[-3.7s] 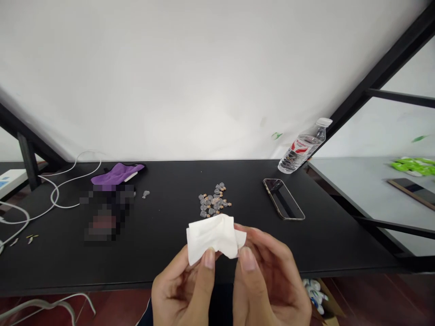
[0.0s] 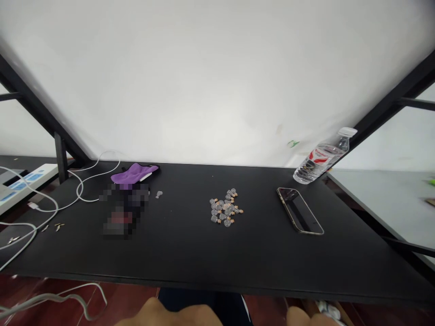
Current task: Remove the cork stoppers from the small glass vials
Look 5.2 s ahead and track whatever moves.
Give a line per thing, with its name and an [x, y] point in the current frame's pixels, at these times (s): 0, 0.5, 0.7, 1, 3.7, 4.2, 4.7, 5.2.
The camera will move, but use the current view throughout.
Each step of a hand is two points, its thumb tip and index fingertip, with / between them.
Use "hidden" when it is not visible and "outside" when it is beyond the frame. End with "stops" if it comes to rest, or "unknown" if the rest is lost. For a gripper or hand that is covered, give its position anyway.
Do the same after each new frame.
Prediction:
folded white tissue: hidden hidden hidden [197, 235] [114, 198] stops

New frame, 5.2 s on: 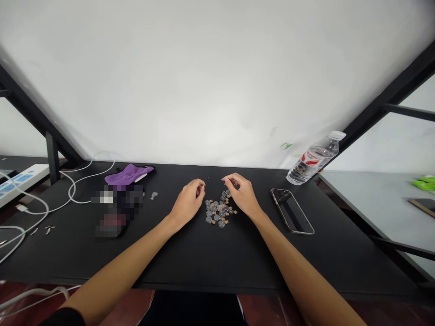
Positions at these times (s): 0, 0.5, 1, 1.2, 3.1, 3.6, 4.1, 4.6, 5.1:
left hand: [203, 188]/[206, 188] [206, 192]/[210, 193] [208, 193]/[208, 198] [206, 189]/[206, 198] [281, 266]/[310, 284] unknown

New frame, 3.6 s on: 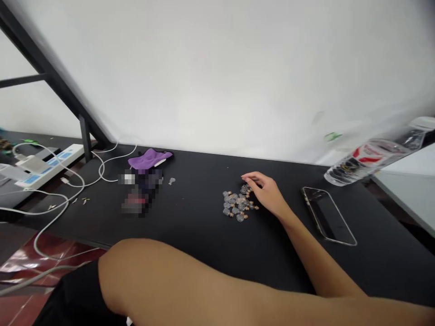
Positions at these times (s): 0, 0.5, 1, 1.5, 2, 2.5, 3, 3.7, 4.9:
right hand: [244, 178]/[241, 177] [244, 177]/[239, 178] [244, 177]/[239, 178] [242, 178]/[240, 181] [246, 174]/[240, 179] [243, 177]/[241, 181] [246, 175]/[241, 179] [246, 176]/[241, 180] [241, 191]/[232, 183]

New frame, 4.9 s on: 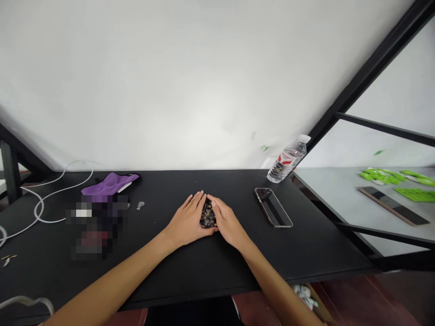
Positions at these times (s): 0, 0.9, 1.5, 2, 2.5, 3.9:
pile of small corked glass vials: [208, 216] [191, 217] [191, 217] [196, 221] [188, 209] [188, 209]
small glass vial: hidden hidden hidden [216, 187] [204, 194] [206, 205]
tiny cork stopper: hidden hidden hidden [221, 188] [209, 194] [210, 205]
left hand: [215, 229]/[209, 195] [185, 186]/[192, 188] [192, 195]/[197, 194] [209, 209]/[214, 204] [194, 194]/[197, 200] [208, 209]/[209, 205]
right hand: [212, 201]/[204, 195] [202, 195]/[206, 204] [203, 210]/[203, 211] [219, 188]/[222, 189] [209, 193]/[212, 196] [208, 199]/[214, 207]

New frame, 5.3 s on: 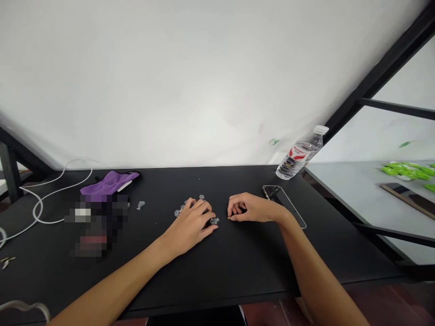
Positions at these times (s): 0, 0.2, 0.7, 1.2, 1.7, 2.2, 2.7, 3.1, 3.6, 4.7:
pile of small corked glass vials: [190, 209] [190, 209] [190, 209] [198, 218] [192, 215] stops
tiny cork stopper: [229, 218] [232, 219] [235, 221] [239, 225] stops
small glass vial: hidden hidden hidden hidden hidden hidden [195, 197] [206, 197] [208, 205] [218, 220]
tiny cork stopper: hidden hidden hidden hidden hidden hidden hidden [211, 197] [220, 200] [238, 220]
left hand: [217, 225]/[218, 219] [217, 225]/[219, 217] [218, 228]/[219, 220] [211, 229]/[218, 205] [202, 224]/[210, 213] [198, 200]/[202, 196] [199, 198]/[201, 199] [208, 199]/[206, 195] [209, 209]/[211, 207] [208, 214]/[212, 212]
right hand: [231, 219]/[231, 218] [234, 220]/[233, 219] [237, 224]/[237, 221] [238, 221]/[239, 219] [222, 208]/[224, 212] [217, 197]/[216, 200] [218, 196]/[217, 199] [210, 201]/[211, 208] [220, 200]/[229, 205] [237, 209]/[243, 212]

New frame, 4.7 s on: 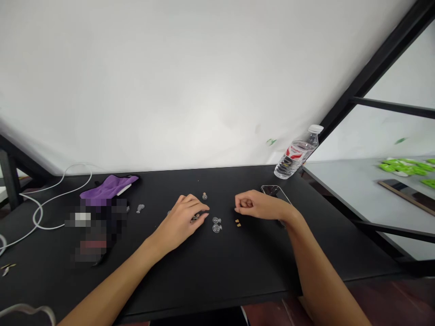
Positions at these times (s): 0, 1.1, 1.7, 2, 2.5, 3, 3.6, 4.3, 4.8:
small glass vial: hidden [206, 206] [212, 209] [211, 211] [213, 214] [214, 217] [213, 217] [213, 217] hidden
tiny cork stopper: hidden hidden [216, 208] [216, 210] [235, 211] [237, 218] [236, 218] [236, 218] hidden
small glass vial: hidden hidden hidden hidden hidden hidden [195, 225] [197, 231] [206, 219]
left hand: [207, 215]/[211, 213] [203, 212]/[210, 209] [208, 214]/[216, 213] [211, 215]/[217, 215] [212, 215]/[216, 215] [210, 216]/[216, 213] [196, 230]/[195, 228] [201, 235]/[198, 232] [209, 222]/[209, 221]
right hand: [236, 210]/[242, 213] [208, 210]/[206, 199] [216, 209]/[214, 209] [217, 209]/[216, 211] [233, 211]/[235, 212] [235, 214]/[238, 218] [223, 200]/[226, 206] [220, 199]/[221, 204] [209, 214]/[215, 223]

